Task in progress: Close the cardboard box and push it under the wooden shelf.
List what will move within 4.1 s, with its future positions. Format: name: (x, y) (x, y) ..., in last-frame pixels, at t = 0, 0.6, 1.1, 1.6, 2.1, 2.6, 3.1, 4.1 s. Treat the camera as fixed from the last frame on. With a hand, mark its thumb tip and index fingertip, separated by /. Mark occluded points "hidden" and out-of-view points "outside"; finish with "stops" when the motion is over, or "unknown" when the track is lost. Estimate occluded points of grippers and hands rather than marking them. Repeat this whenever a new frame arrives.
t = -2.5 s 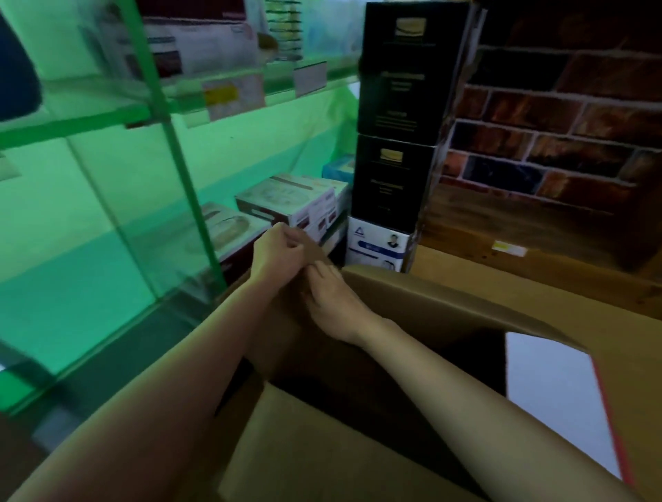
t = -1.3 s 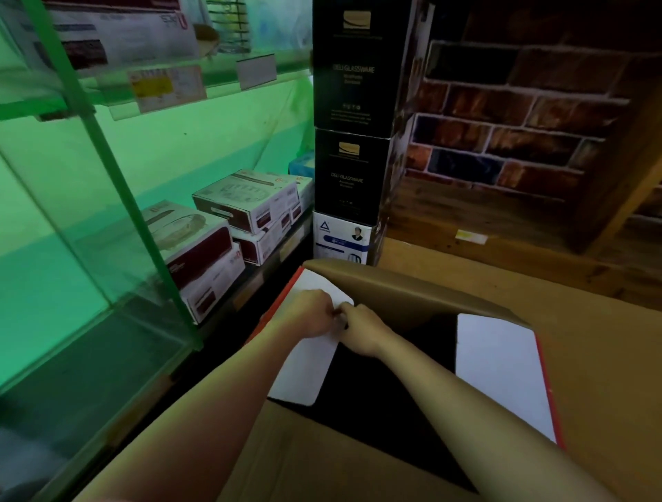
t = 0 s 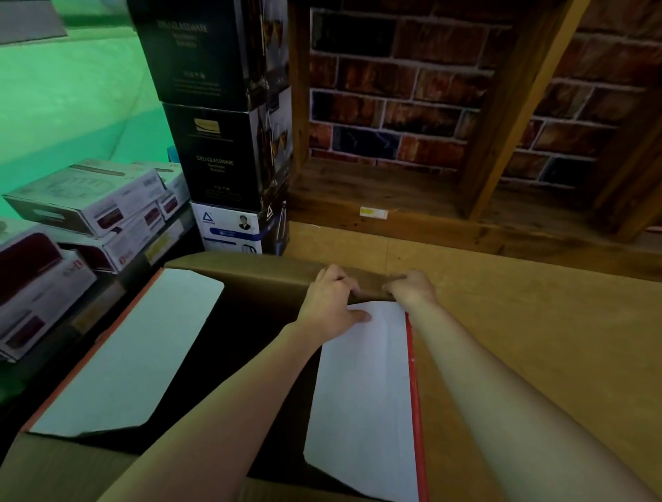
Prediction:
green and red cardboard box: (243, 388) (242, 390) (240, 406) (241, 406) (236, 475) (237, 461) (235, 447) (250, 435)
left hand: (369, 309)/(361, 287) (387, 266)/(385, 262) (359, 347)/(361, 336) (349, 356)/(345, 349) (332, 424)/(328, 420) outside outside (274, 386)/(267, 387)
right hand: (387, 282)/(391, 277) (440, 225)/(410, 252) (370, 336)/(357, 332) (370, 351)/(361, 342) (335, 435)/(343, 426) outside outside (289, 381)/(286, 382)

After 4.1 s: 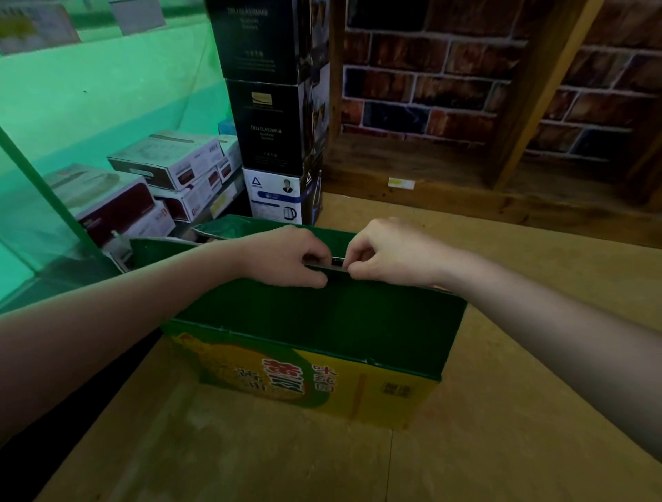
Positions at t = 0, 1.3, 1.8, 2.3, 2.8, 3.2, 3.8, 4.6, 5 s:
green and red cardboard box: (310, 316) (308, 311) (316, 315) (325, 311) (365, 309) (363, 309) (402, 252) (482, 133) (458, 118)
left hand: (329, 278)/(323, 281) (336, 289)/(326, 255) (308, 365)/(327, 281) (302, 350)/(340, 286) (290, 277)/(285, 228) (307, 264)/(310, 280) (370, 201)/(351, 187) (458, 88)/(437, 83) (438, 87)/(429, 81)
right hand: (342, 269)/(339, 274) (339, 292)/(343, 261) (326, 263)/(329, 239) (337, 260)/(354, 230) (392, 264)/(428, 267) (386, 275)/(416, 270) (436, 211)/(456, 216) (519, 80)/(526, 111) (481, 84)/(504, 105)

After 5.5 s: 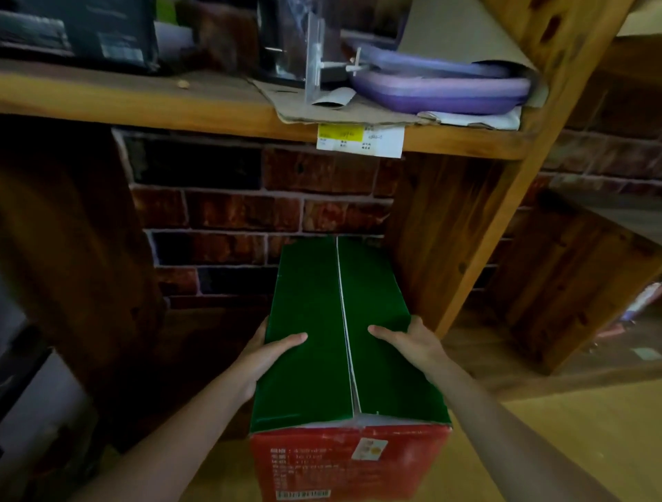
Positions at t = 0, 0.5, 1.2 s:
green and red cardboard box: (346, 367) (363, 344) (363, 347)
left hand: (309, 335)/(285, 312) (329, 311)/(305, 294) (321, 316)/(299, 309)
right hand: (368, 324)/(407, 318) (376, 303)/(409, 286) (389, 314)/(399, 296)

